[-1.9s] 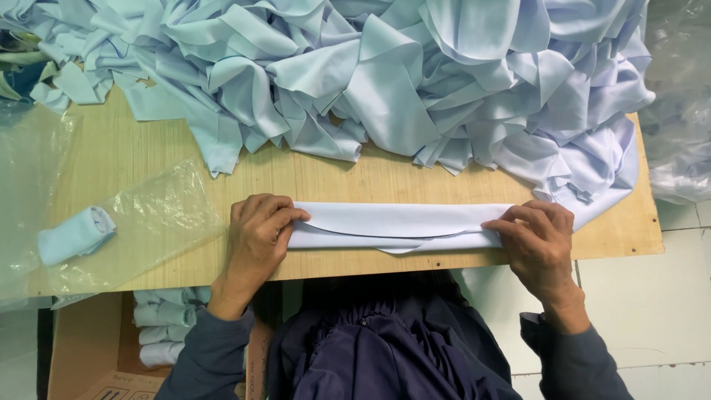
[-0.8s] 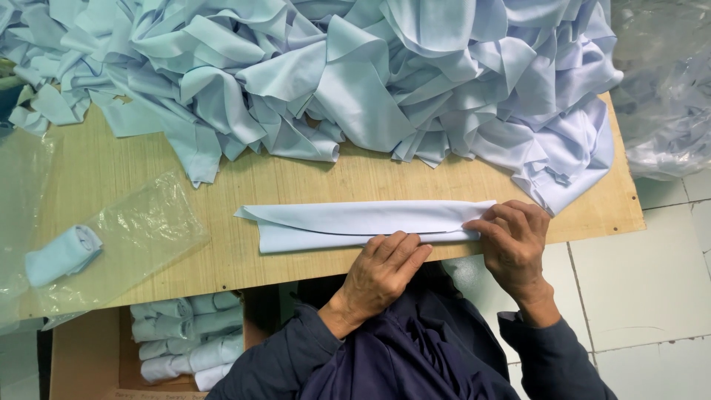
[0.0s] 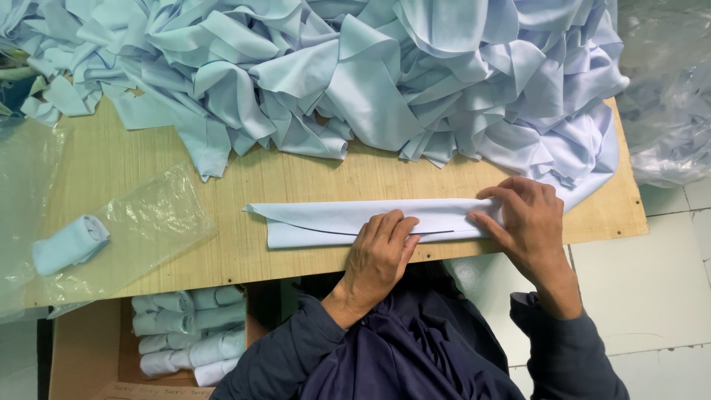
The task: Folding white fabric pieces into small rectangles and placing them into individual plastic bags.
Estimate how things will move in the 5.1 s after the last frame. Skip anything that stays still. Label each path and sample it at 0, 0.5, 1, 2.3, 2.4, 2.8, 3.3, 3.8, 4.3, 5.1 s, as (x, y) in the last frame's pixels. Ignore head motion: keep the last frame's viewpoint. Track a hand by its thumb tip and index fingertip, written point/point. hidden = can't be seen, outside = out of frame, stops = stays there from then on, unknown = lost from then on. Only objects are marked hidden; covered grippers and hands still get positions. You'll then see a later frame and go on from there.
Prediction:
white fabric piece: (375, 222) (378, 224) (337, 227) (313, 238) (317, 237) (332, 234) (308, 231) (336, 241) (342, 241) (344, 240)
left hand: (419, 235)/(412, 226) (421, 244)/(409, 221) (396, 262)/(395, 243) (287, 236)/(291, 221) (288, 235)/(291, 220) (297, 238)/(296, 207) (296, 260)/(284, 244) (343, 270)/(355, 274) stops
right hand: (475, 213)/(488, 193) (476, 216)/(488, 206) (362, 203)/(358, 183) (316, 201)/(306, 178) (339, 203)/(329, 177) (375, 233)/(368, 201) (360, 205)/(357, 199) (371, 235)/(347, 226) (378, 270)/(368, 259) (374, 273)/(369, 263)

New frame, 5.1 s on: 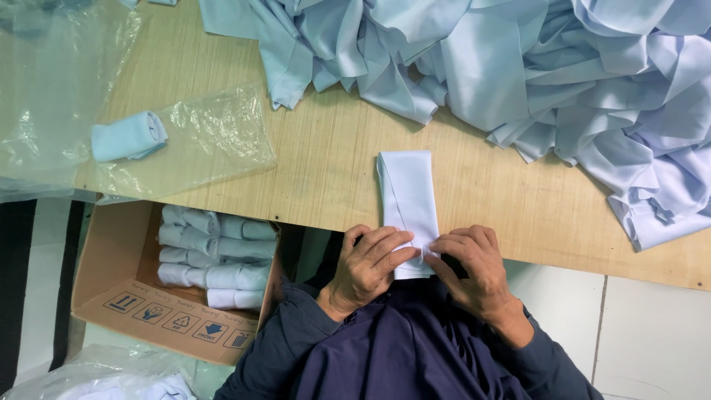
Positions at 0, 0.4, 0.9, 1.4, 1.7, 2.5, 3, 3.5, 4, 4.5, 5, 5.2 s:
white fabric piece: (408, 214) (409, 215) (413, 200) (413, 197) (413, 198) (413, 190) (414, 185) (408, 178) (370, 196) (317, 188) (334, 143) (322, 142)
small clear plastic bag with rolled fabric: (181, 142) (181, 142) (181, 142) (181, 142) (181, 142) (181, 142) (181, 142) (181, 142) (181, 142) (181, 142) (177, 152) (192, 152)
left hand: (401, 247)/(419, 250) (404, 247)/(417, 248) (402, 223)/(404, 215) (395, 215)/(401, 207) (412, 237)/(402, 209) (409, 212)/(406, 197) (406, 191)/(399, 183) (384, 208)/(367, 173) (361, 226)/(359, 183) (305, 213)/(304, 186) (243, 152)/(220, 143) (249, 154)/(243, 152)
right hand: (428, 256)/(429, 245) (430, 262)/(424, 245) (433, 227)/(427, 218) (426, 212)/(431, 188) (422, 226)/(431, 210) (433, 216)/(434, 196) (429, 199)/(432, 186) (418, 203)/(423, 184) (377, 222)/(374, 192) (324, 217)/(322, 177) (333, 169)/(338, 142) (317, 162)/(325, 138)

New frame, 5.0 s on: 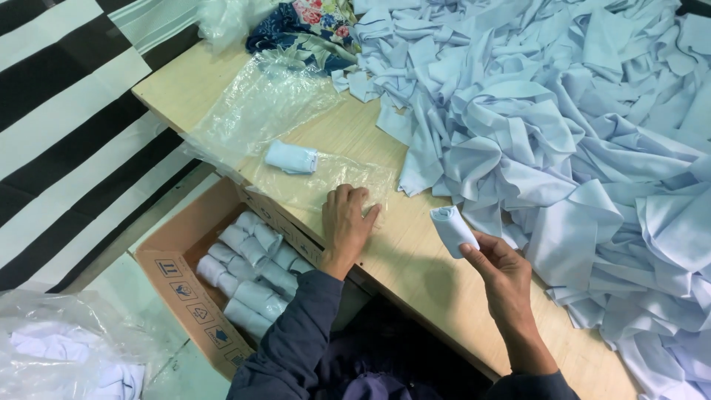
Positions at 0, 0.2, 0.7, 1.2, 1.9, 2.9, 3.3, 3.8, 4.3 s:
white fabric piece: (453, 230) (444, 225) (428, 234) (376, 224) (375, 241) (314, 202) (295, 171) stops
small clear plastic bag with rolled fabric: (322, 181) (331, 186) (346, 204) (362, 216) (356, 217) (348, 211) (339, 189) (335, 179) (335, 179)
white fabric piece with curved edges: hidden hidden hidden hidden hidden hidden hidden outside (631, 188)
left hand: (379, 204)/(365, 190) (378, 207)/(374, 204) (394, 217)/(392, 216) (424, 239)/(421, 237) (382, 242)/(376, 211) (368, 232)/(350, 191) (365, 217)/(348, 174) (504, 230)/(526, 203) (601, 215)/(597, 204)
right hand: (459, 244)/(466, 229) (450, 234)/(456, 223) (437, 239)/(440, 230) (411, 241)/(413, 257) (391, 235)/(385, 229) (374, 229)/(365, 202) (437, 216)/(431, 195) (679, 230)/(707, 215) (590, 237)/(595, 227)

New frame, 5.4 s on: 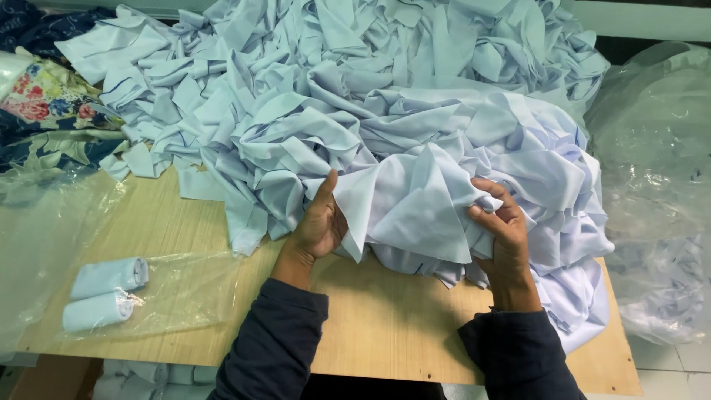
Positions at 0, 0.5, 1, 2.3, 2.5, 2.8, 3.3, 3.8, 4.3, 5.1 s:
white fabric piece with curved edges: (411, 206) (396, 214) (370, 300) (353, 343) (338, 331) (345, 327) (347, 318) (343, 320) (356, 331) (363, 331)
left hand: (334, 168)/(374, 184) (370, 211)/(373, 197) (310, 296)/(323, 281) (280, 313)/(274, 310) (253, 299)/(251, 288) (317, 341)/(298, 307) (274, 302)/(281, 283) (257, 312)/(257, 284) (306, 379)/(323, 363) (307, 378)/(328, 372)
right hand: (470, 211)/(476, 187) (454, 228)/(450, 197) (441, 289)/(429, 247) (399, 307)/(401, 298) (404, 298)/(408, 282) (381, 353)/(370, 331) (410, 276)/(418, 251) (422, 271)/(411, 263) (406, 359)/(398, 346) (421, 300)/(422, 287)

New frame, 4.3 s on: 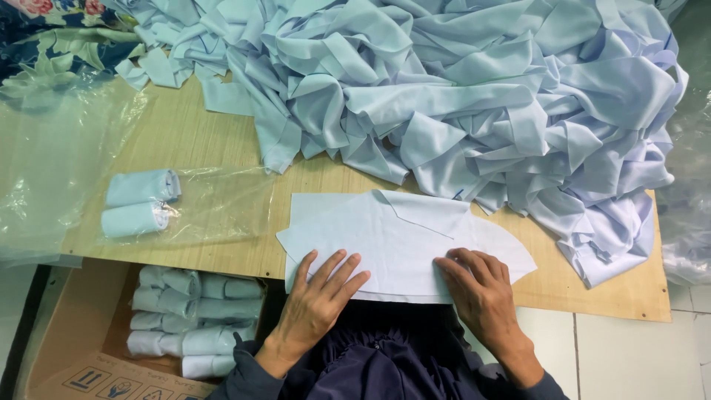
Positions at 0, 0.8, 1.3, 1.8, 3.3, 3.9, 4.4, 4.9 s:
left hand: (346, 288)/(366, 272) (347, 287)/(371, 281) (315, 275)/(316, 256) (305, 263)/(283, 243) (296, 292)/(295, 287) (311, 294)/(305, 292) (312, 282)/(298, 271) (337, 281)/(324, 266)
right hand: (447, 273)/(440, 260) (467, 217)/(469, 204) (433, 244)/(433, 231) (507, 262)/(508, 246) (470, 275)/(475, 252) (480, 272)/(479, 255) (470, 282)/(470, 268) (414, 279)/(403, 257)

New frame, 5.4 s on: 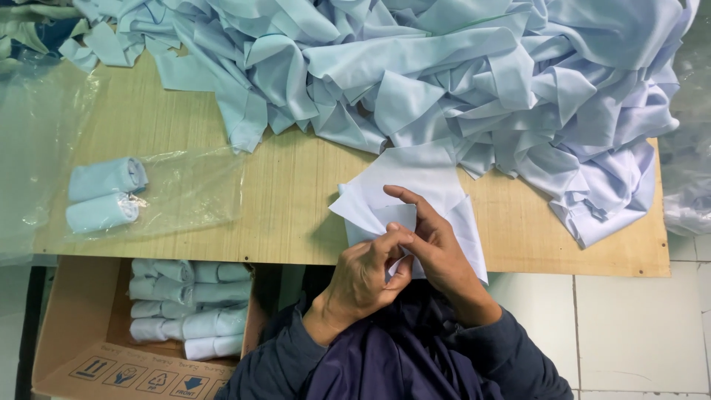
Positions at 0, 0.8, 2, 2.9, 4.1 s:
white fabric piece with curved edges: (413, 209) (425, 225) (411, 232) (418, 218) (404, 222)
left hand: (407, 260)/(407, 235) (372, 225)/(392, 217) (394, 267)/(392, 258) (410, 187)/(403, 175) (414, 254)/(418, 238)
right hand: (395, 228)/(390, 190) (470, 228)/(489, 194) (462, 203)/(465, 203) (456, 184)/(455, 173) (469, 252)/(445, 239)

